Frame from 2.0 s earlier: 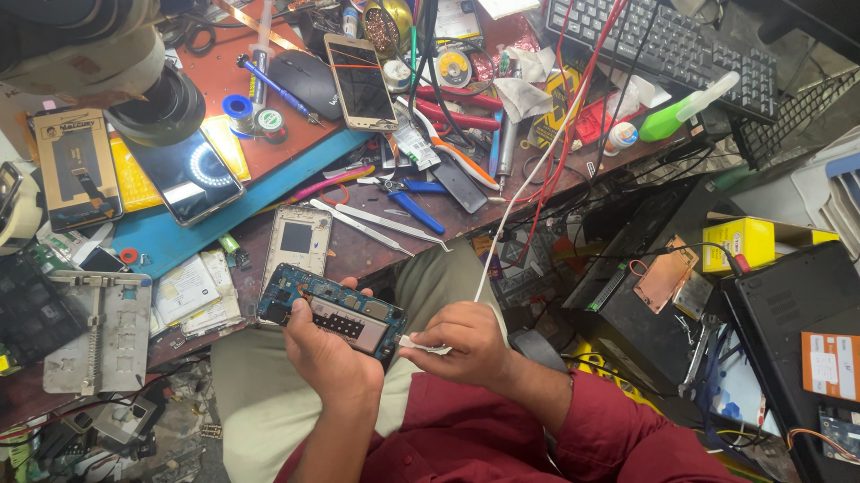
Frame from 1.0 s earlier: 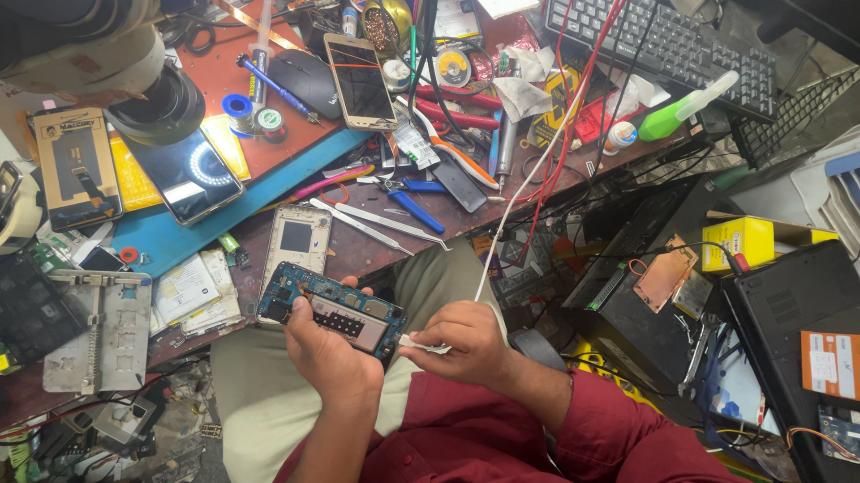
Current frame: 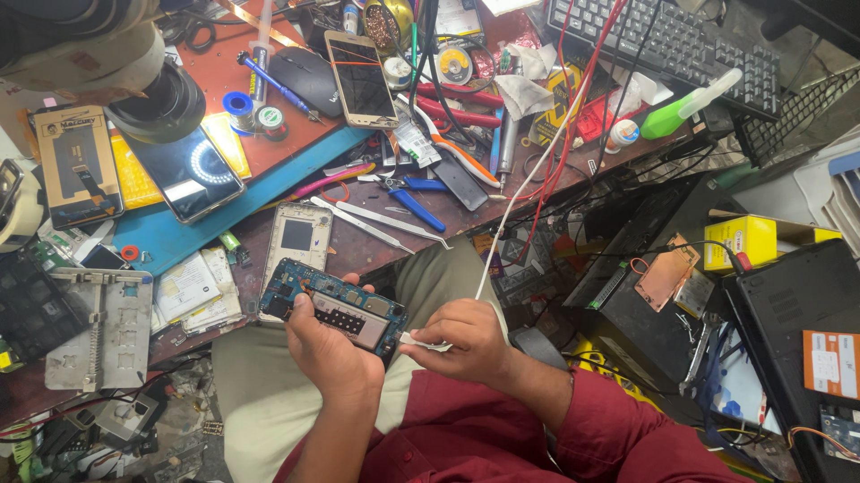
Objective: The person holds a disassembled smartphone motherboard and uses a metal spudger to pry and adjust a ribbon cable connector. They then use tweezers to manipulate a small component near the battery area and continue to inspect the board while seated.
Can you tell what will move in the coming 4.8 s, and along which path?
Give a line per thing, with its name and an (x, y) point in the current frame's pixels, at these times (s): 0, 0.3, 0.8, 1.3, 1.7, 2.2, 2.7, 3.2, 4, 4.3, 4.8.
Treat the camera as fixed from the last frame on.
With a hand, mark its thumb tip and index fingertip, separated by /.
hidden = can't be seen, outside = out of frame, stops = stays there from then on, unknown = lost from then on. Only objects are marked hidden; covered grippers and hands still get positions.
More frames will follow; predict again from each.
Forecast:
opened smartphone with blue motherboard: (333, 310) (334, 310) (335, 310) (334, 311) (334, 311) (335, 312) (335, 310) (350, 302) (356, 291) (359, 289) (363, 292)
white USB charging cable: (517, 193) (518, 194) (519, 194) (518, 196) (519, 195) (518, 196) (516, 194) (490, 228) (483, 239) (475, 228) (485, 232)
left hand: (300, 299)/(313, 275) (299, 298)/(315, 274) (300, 299)/(314, 275) (299, 300)/(312, 278) (299, 300)/(311, 277) (299, 299)/(311, 278) (300, 299)/(313, 278) (323, 295)/(329, 271) (337, 294)/(350, 275) (335, 292)/(345, 267) (335, 292)/(351, 272)
right hand: (405, 350)/(421, 339) (405, 350)/(421, 339) (405, 350)/(421, 340) (405, 351)/(421, 340) (405, 351)/(422, 341) (404, 351)/(420, 340) (404, 350)/(421, 338) (418, 335)/(431, 328) (431, 329)/(441, 315) (444, 311)/(450, 297) (461, 309)/(466, 294)

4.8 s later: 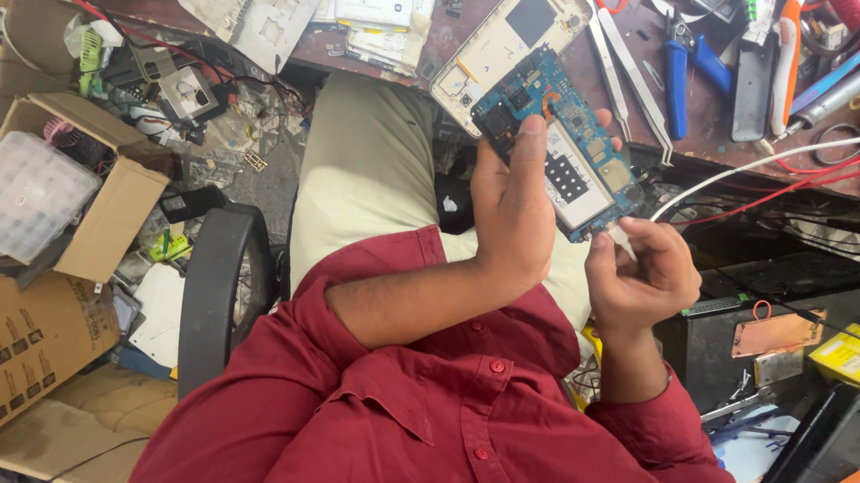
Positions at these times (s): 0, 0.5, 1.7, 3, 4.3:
opened smartphone with blue motherboard: (558, 145) (556, 148) (613, 209) (633, 233) (625, 232)
left hand: (532, 123)/(559, 112) (525, 121)/(555, 106) (636, 239)/(626, 204) (604, 206)/(624, 189) (597, 204)/(597, 194)
right hand: (604, 232)/(626, 223) (601, 240)/(625, 228) (606, 248)/(606, 203) (603, 261)/(632, 231) (600, 257)/(620, 235)

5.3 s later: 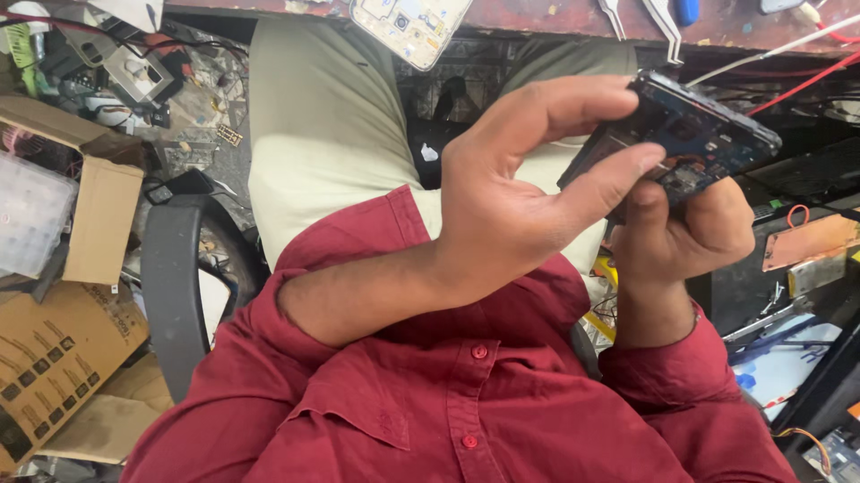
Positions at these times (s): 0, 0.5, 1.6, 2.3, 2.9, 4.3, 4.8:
opened smartphone with blue motherboard: (672, 141) (674, 148) (569, 138) (585, 118) (584, 116) (581, 108) (579, 136)
white USB charging cable: (759, 56) (731, 62) (827, 39) stops
straight metal tweezers: hidden hidden outside (797, 109) (748, 143) (748, 128) (755, 65)
left hand: (630, 161)/(611, 114) (628, 150)/(612, 134) (575, 143)/(559, 67) (584, 149)/(574, 74) (580, 147)/(582, 69) (560, 118)/(569, 53) (552, 124)/(559, 51)
right hand: (642, 181)/(659, 136) (632, 194)/(666, 128) (610, 19)/outside (715, 143)/(787, 91) (656, 128)/(677, 107) (671, 143)/(670, 122) (799, 41)/(753, 55)

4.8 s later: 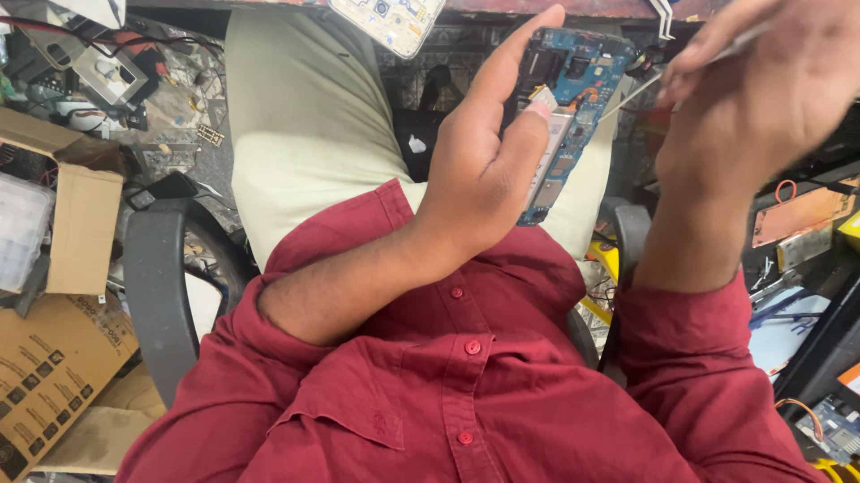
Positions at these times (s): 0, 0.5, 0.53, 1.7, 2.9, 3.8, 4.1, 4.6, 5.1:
opened smartphone with blue motherboard: (564, 121) (526, 100) (522, 92) (486, 62) (495, 55) (540, 62) (552, 65) (572, 61) (605, 81)
white USB charging cable: (634, 94) hidden hidden (749, 80) (739, 70) (704, 68) (706, 70) (701, 62) (731, 39)
small silver metal shield plate: (543, 99) (499, 49) (492, 41) (421, 12) (424, 12) (511, 62) (523, 72) (549, 98) (562, 125)
left hand: (537, 109)/(541, 34) (493, 67)/(485, 6) (485, 62)/(477, 5) (412, 28)/outside (437, 44)/(421, 5) (509, 101)/(482, 32) (517, 111)/(495, 43) (532, 130)/(512, 22) (551, 161)/(536, 67)

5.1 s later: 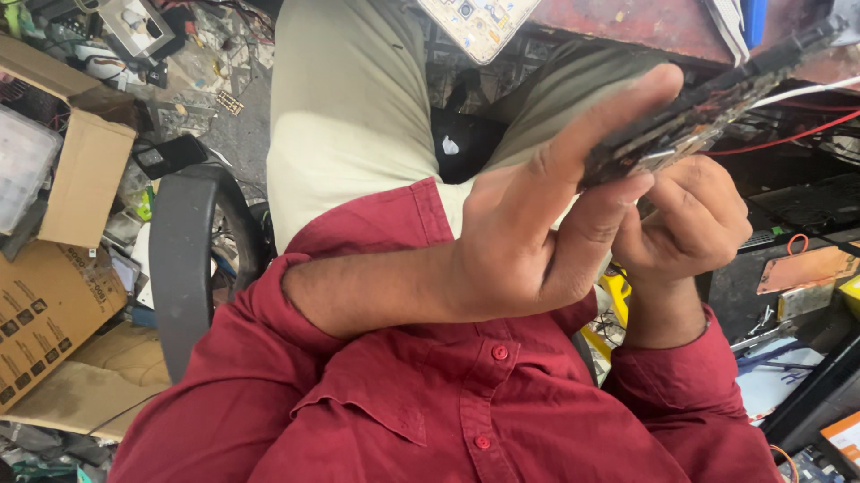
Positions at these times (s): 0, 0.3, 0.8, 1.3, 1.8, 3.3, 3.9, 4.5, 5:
opened smartphone with blue motherboard: (699, 114) (703, 122) (717, 130) (693, 120) (641, 118) (573, 88) (575, 68) (576, 38) (564, 31)
white USB charging cable: (800, 91) (804, 90) (831, 84) (800, 93) (755, 115) (783, 123) (775, 105) (817, 83) (847, 76)
small silver metal shield plate: (645, 150) (654, 169) (659, 176) (642, 184) hidden hidden hidden hidden hidden
left hand: (626, 184)/(628, 90) (630, 200)/(636, 110) (616, 195)/(640, 107) (631, 193)/(632, 87) (564, 159)/(584, 84) (492, 46)/(530, 18) (486, 15)/(534, 14) (555, 44)/(550, 11) (557, 51)/(539, 16)
right hand: (621, 178)/(638, 175) (622, 177)/(639, 173) (615, 168)/(626, 164) (608, 175)/(618, 170) (597, 184)/(623, 183) (600, 175)/(622, 181) (607, 152)/(627, 156) (621, 124)/(633, 115) (606, 129)/(629, 107)

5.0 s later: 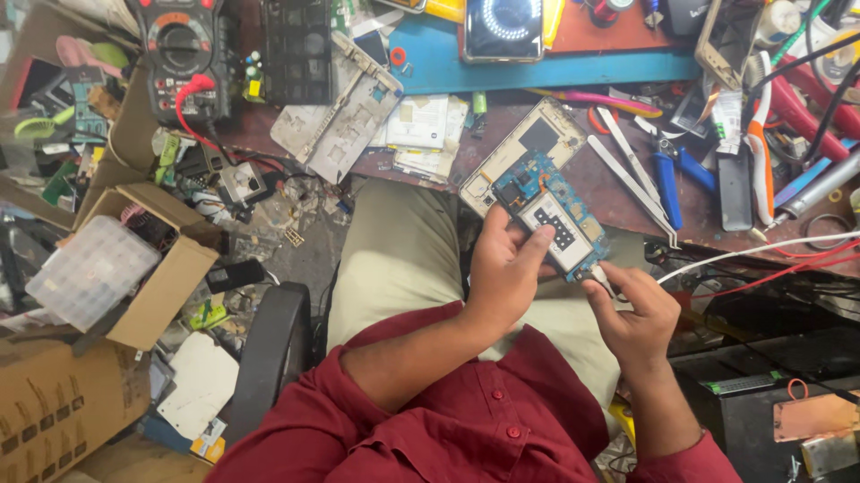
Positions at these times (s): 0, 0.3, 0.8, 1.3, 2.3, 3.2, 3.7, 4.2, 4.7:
opened smartphone with blue motherboard: (551, 217) (545, 216) (544, 219) (539, 216) (516, 219) stops
white USB charging cable: (739, 254) (743, 254) (777, 250) (786, 254) (759, 258) (751, 257) (750, 257) (749, 258) (740, 259)
left hand: (547, 228)/(535, 208) (541, 229)/(530, 205) (542, 234)/(527, 197) (537, 230)/(524, 202) (512, 234)/(503, 201) (503, 232)/(494, 202) (509, 235)/(497, 203) (509, 235)/(495, 205) (516, 237)/(495, 206)
right hand: (589, 278)/(604, 264) (587, 275)/(600, 260) (586, 283)/(604, 273) (582, 285)/(600, 275) (558, 291)/(577, 280) stops

